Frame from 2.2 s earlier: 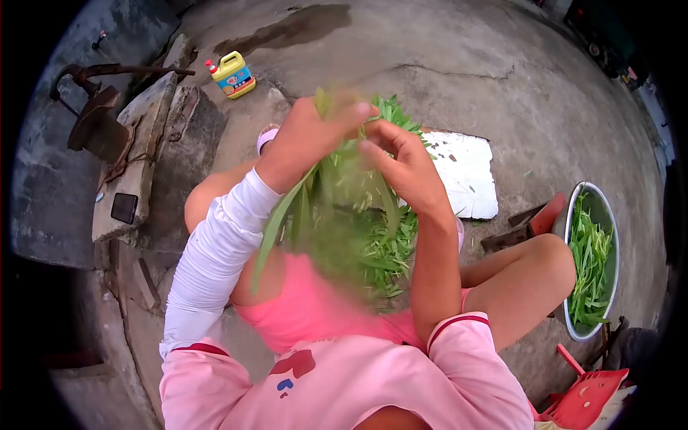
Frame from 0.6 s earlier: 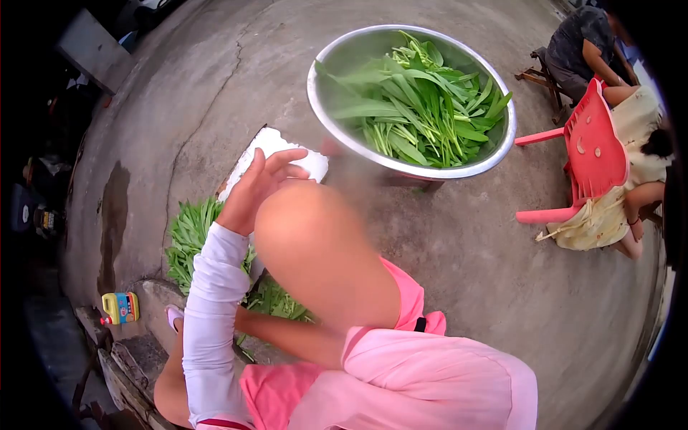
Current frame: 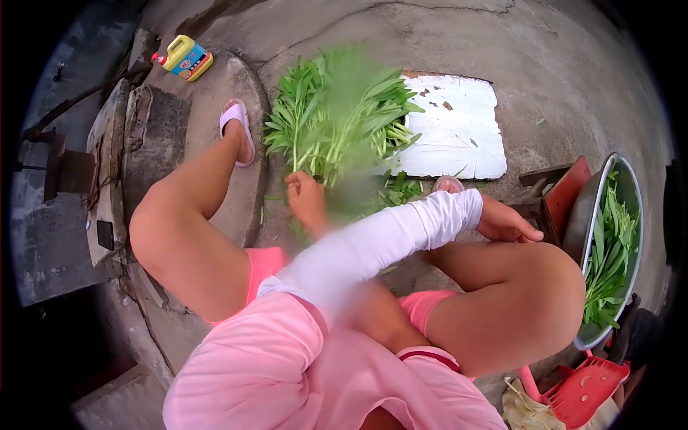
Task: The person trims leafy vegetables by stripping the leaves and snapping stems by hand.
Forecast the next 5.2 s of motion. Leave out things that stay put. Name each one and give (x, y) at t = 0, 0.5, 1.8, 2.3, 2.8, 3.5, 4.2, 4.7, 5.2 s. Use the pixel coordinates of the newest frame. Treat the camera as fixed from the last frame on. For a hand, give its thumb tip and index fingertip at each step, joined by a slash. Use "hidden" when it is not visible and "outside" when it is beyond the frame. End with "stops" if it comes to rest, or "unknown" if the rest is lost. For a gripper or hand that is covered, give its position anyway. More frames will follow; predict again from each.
leafy water spinach stalk: hidden (342, 157) (303, 207) (296, 210) (314, 201) (310, 210) (296, 231) (331, 216) (317, 207)
left hand: (542, 237)/(538, 264) (295, 122)/(283, 129) (231, 129)/(243, 136) (149, 96)/(176, 93) (168, 87)/(186, 89) (157, 92)/(174, 93) (234, 120)/(258, 111) (190, 196)/(200, 168) (287, 161)/(304, 162)
right hand: (293, 185)/(290, 180) (344, 155)/(338, 151) (292, 143)/(281, 137) (303, 129)/(282, 131) (312, 126)/(291, 128) (314, 128)/(291, 128) (273, 152)/(266, 148) (369, 112)/(356, 109) (329, 122)/(323, 102)

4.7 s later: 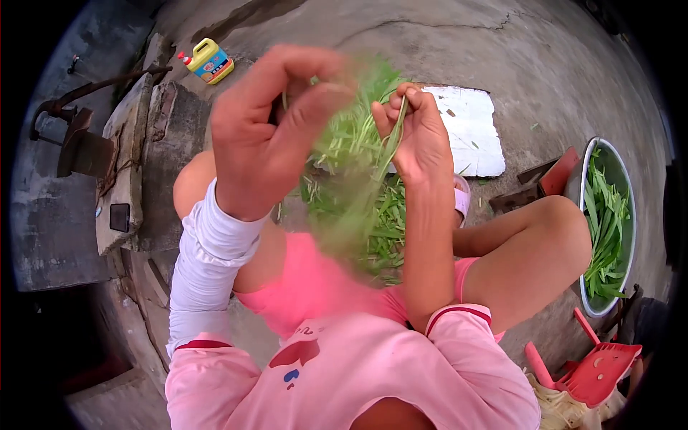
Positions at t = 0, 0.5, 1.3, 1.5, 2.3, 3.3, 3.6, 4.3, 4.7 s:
leafy water spinach stalk: (391, 145) (377, 144) (404, 157) (404, 160) (397, 154) (369, 133) (378, 146) (384, 141) (390, 132)
left hand: (333, 85)/(330, 79) (367, 102)/(367, 114) (340, 86)/(356, 103) (378, 118)/(374, 125) (375, 117)/(365, 135) (356, 107)/(351, 119) (352, 108)/(357, 126) (352, 113)/(357, 124) (328, 84)/(330, 93)
right hand: (407, 89)/(398, 87) (391, 83)/(382, 75) (409, 81)/(399, 78) (405, 82)/(398, 80) (406, 84)/(390, 78) (370, 93)/(363, 90) (374, 92)/(363, 93) (386, 88)/(375, 87) (390, 83)/(376, 84)

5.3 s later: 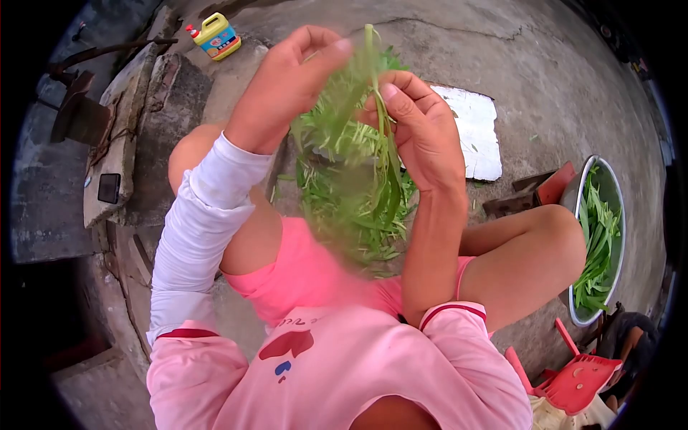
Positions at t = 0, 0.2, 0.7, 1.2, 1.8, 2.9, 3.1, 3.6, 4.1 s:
leafy water spinach stalk: (382, 124) (395, 117) (409, 116) (403, 112) (388, 126) (408, 121) (402, 109) (392, 120) (391, 128)
small bunch of green leafy stems: hidden hidden hidden hidden hidden (355, 132) (314, 162) (306, 175) (263, 194)
left hand: (347, 37)/(351, 49) (394, 107)/(375, 102) (384, 89)/(382, 111) (391, 90)/(383, 97) (335, 40)/(351, 49) (397, 122)/(384, 123) (386, 94)/(379, 114) (388, 93)/(387, 119) (357, 86)/(374, 116)
right hand: (388, 85)/(374, 82) (399, 75)/(402, 67) (415, 76)/(414, 69) (414, 79)/(407, 72) (396, 80)/(388, 84) (432, 74)/(417, 64) (420, 78)/(407, 73) (402, 82)/(391, 72) (409, 68)/(387, 62)

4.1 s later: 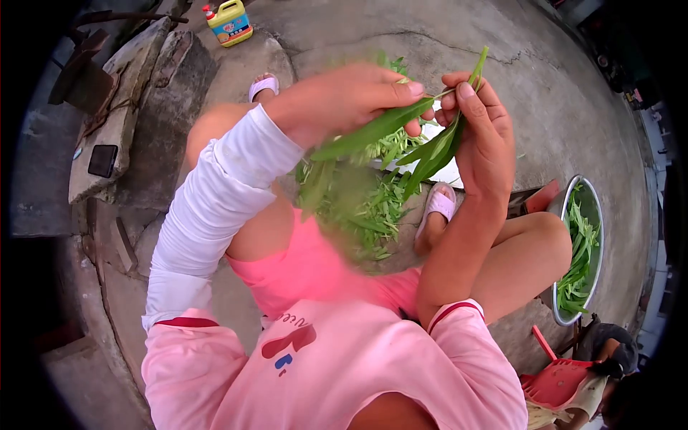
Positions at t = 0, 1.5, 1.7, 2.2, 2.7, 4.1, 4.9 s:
leafy water spinach stalk: (446, 131) (450, 107) (441, 99) (409, 86) (419, 89) (427, 109) (426, 112)
small bunch of green leafy stems: (320, 172) (368, 144) (360, 124) (351, 135) (359, 113) (351, 128) (342, 132)
left hand: (435, 92)/(432, 119) (422, 87)/(426, 90) (422, 67)/(429, 61) (371, 20)/(386, 35) (409, 70)/(407, 61) (398, 80)/(392, 87) (393, 80)/(391, 90)
right hand: (466, 87)/(446, 77) (469, 96)/(458, 76) (452, 92)/(438, 75) (441, 94)/(425, 74) (461, 88)/(443, 76) (418, 97)/(417, 77) (422, 108)/(415, 84)

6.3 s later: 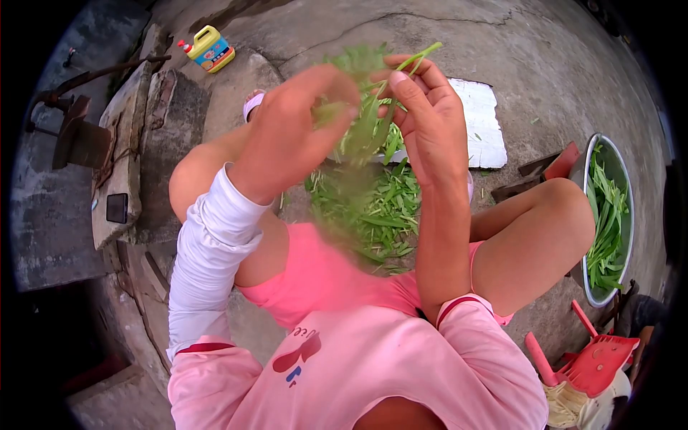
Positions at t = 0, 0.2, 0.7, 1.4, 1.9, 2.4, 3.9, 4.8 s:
leafy water spinach stalk: (382, 91) (378, 95) (366, 92) (364, 90) (361, 90) (397, 80) (381, 111) hidden
small bunch of green leafy stems: (326, 118) (333, 125) (292, 157) (279, 150) (296, 162) (298, 123) (271, 154) (283, 126)
left hand: (353, 115)/(348, 103) (347, 117)/(352, 99) (332, 68)/(337, 65) (290, 41)/(312, 55) (333, 94)/(333, 91) (343, 123)/(346, 102) (313, 54)/(323, 66) (274, 31)/(271, 50)
right hand: (397, 72)/(391, 60) (395, 73)/(386, 60) (399, 75)/(390, 62) (392, 79)/(381, 67) (377, 83)/(371, 67) (423, 69)/(415, 60) (368, 92)/(368, 65) (536, 235)/(522, 224)

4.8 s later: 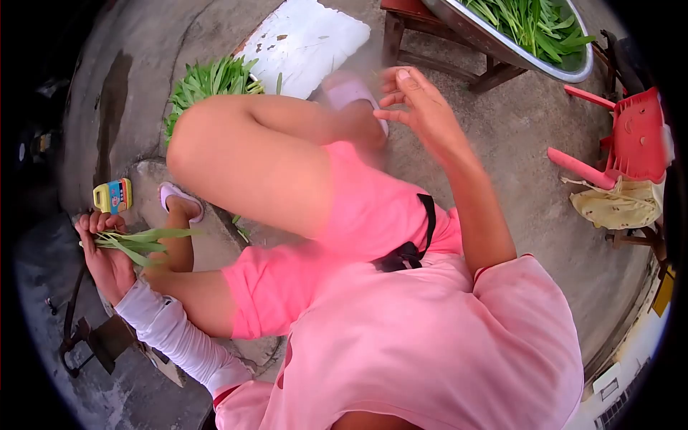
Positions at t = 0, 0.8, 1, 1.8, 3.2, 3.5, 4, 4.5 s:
small bunch of green leafy stems: (134, 243) (143, 256) (143, 256) (142, 256) (142, 267) (144, 262) (134, 261) (221, 165)
left hand: (78, 222)/(87, 230) (81, 221)/(89, 229) (79, 224)/(88, 231) (80, 222)/(89, 233) (76, 237)/(86, 246) (78, 233)/(88, 241) (79, 216)/(94, 206) (218, 149)/(211, 155)
right hand: (403, 72)/(380, 77) (340, 89)/(329, 104) (343, 85)/(331, 101) (332, 79)/(321, 90) (347, 73)/(329, 85) (343, 84)/(329, 96) (364, 47)/(350, 78) unknown

